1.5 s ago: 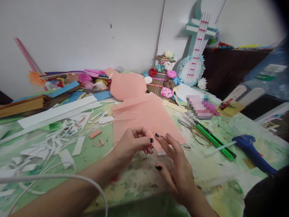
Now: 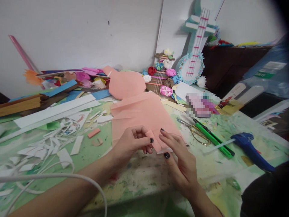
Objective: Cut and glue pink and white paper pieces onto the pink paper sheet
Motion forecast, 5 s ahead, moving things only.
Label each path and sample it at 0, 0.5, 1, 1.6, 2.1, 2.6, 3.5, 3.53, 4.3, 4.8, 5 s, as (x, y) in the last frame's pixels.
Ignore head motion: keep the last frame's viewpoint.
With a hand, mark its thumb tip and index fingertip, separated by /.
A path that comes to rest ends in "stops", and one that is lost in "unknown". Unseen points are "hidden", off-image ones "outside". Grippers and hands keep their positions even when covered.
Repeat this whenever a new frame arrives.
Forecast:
small pink paper-wrapped piece: (154, 140) (153, 141) (154, 143) (156, 147) (157, 147) (157, 145) (158, 148) (158, 148) (155, 140) (156, 145) (157, 144)
left hand: (156, 140)/(150, 141) (156, 141)/(151, 142) (158, 142)/(152, 143) (157, 147)/(154, 134) (158, 147)/(155, 135) (157, 144)/(155, 134) (159, 149)/(157, 139) (159, 149)/(157, 139) (155, 138)/(151, 130) (160, 142)/(154, 141) (158, 138)/(150, 132)
right hand: (166, 154)/(160, 138) (162, 156)/(157, 140) (172, 155)/(166, 145) (169, 159)/(163, 151) (173, 156)/(167, 151) (171, 142)/(166, 144) (161, 144)/(157, 158) (161, 145)/(157, 159) (167, 147)/(161, 148) (158, 150)/(159, 158) (156, 155)/(158, 156)

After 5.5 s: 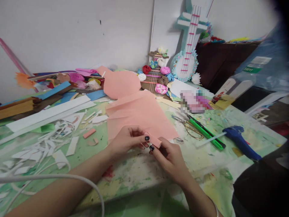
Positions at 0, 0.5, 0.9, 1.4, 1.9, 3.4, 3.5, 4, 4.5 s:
small pink paper-wrapped piece: (153, 140) (156, 143) (158, 144) (153, 140) (148, 136) (145, 131) (145, 131) (146, 135) (146, 136)
gold-handled scissors: (187, 125) (187, 125) (187, 125) (187, 125) (187, 125) (201, 124) (196, 136) (170, 146) (168, 147)
green utility knife: (206, 133) (206, 133) (206, 133) (206, 133) (198, 125) (189, 114) stops
left hand: (151, 138)/(148, 139) (153, 141)/(151, 142) (154, 142)/(151, 143) (152, 143)/(153, 136) (151, 138)/(150, 136) (148, 135)/(147, 131) (148, 136)/(147, 132) (149, 138)/(151, 134) (150, 139)/(151, 136)
right hand: (152, 148)/(154, 154) (155, 148)/(154, 140) (156, 149)/(155, 141) (165, 143)/(162, 135) (200, 129)/(201, 129) (190, 124)/(190, 117) (182, 133)/(184, 127) (160, 157)/(167, 147) (158, 158)/(167, 148)

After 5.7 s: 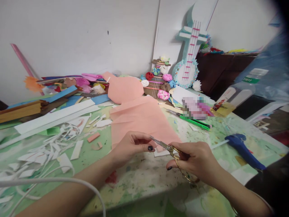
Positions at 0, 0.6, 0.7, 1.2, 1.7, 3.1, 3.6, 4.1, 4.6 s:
small pink paper-wrapped piece: (151, 144) (153, 142) (153, 140) (151, 136) (147, 135) (148, 137) (148, 138) (149, 138) (150, 136)
gold-handled scissors: (174, 154) (177, 148) (175, 148) (172, 146) (165, 149) (169, 152) (170, 153) (171, 153) (175, 150)
left hand: (156, 149)/(157, 149) (153, 142)/(154, 137) (152, 140)/(155, 136) (152, 139)/(155, 135) (151, 139)/(151, 135) (153, 142)/(152, 137) (153, 144)/(152, 138) (153, 142)/(153, 138) (151, 137)/(154, 139)
right hand: (166, 165)/(175, 159) (165, 156)/(172, 147) (163, 156)/(171, 149) (160, 152)/(168, 147) (153, 154)/(163, 149) (156, 158)/(165, 151) (157, 157)/(165, 152) (158, 157)/(166, 152) (162, 150)/(169, 149)

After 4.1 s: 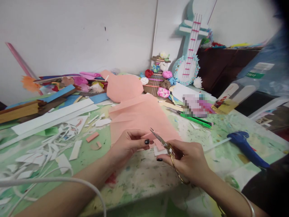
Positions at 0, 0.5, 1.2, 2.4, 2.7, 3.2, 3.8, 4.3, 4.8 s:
gold-handled scissors: (171, 153) (176, 149) (171, 149) (182, 129) (180, 128) (183, 130) (188, 126) (182, 151) (169, 150)
left hand: (153, 142)/(153, 138) (151, 137)/(154, 138) (151, 140)/(153, 144) (152, 137)/(154, 138) (150, 139)/(151, 140) (155, 143)/(151, 142) (154, 139)/(147, 133) (156, 144)/(153, 141) (156, 143)/(158, 141)
right hand: (158, 157)/(166, 152) (162, 150)/(169, 149) (160, 151)/(169, 149) (185, 131)/(182, 128) (177, 130)/(172, 127) (188, 130)/(188, 128) (188, 129)/(190, 127) (172, 158)/(177, 146) (160, 161)/(162, 146)

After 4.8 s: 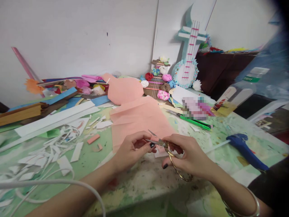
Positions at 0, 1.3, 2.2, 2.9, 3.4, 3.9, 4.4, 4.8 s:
small pink paper-wrapped piece: (153, 140) (153, 143) (153, 143) (154, 144) (155, 146) (154, 145) (158, 148) (162, 153)
gold-handled scissors: (169, 152) (176, 146) (170, 158) (170, 156) (171, 155) (182, 139) (189, 129) (189, 129)
left hand: (156, 145)/(158, 143) (157, 143)/(157, 146) (156, 146)/(159, 148) (157, 146)/(160, 147) (157, 146)/(160, 148) (156, 147)/(150, 141) (159, 153)/(153, 151) (162, 158)/(160, 156)
right hand: (160, 162)/(162, 148) (165, 150)/(169, 148) (159, 165)/(170, 160) (157, 168)/(167, 160) (159, 164)/(165, 157) unknown

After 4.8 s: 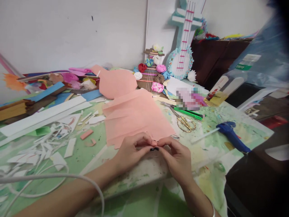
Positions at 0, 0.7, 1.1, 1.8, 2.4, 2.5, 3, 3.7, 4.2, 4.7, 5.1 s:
right hand: (159, 146)/(158, 148) (158, 148)/(158, 150) (158, 148)/(156, 150) (155, 148)/(155, 149) (155, 149)/(154, 149) stops

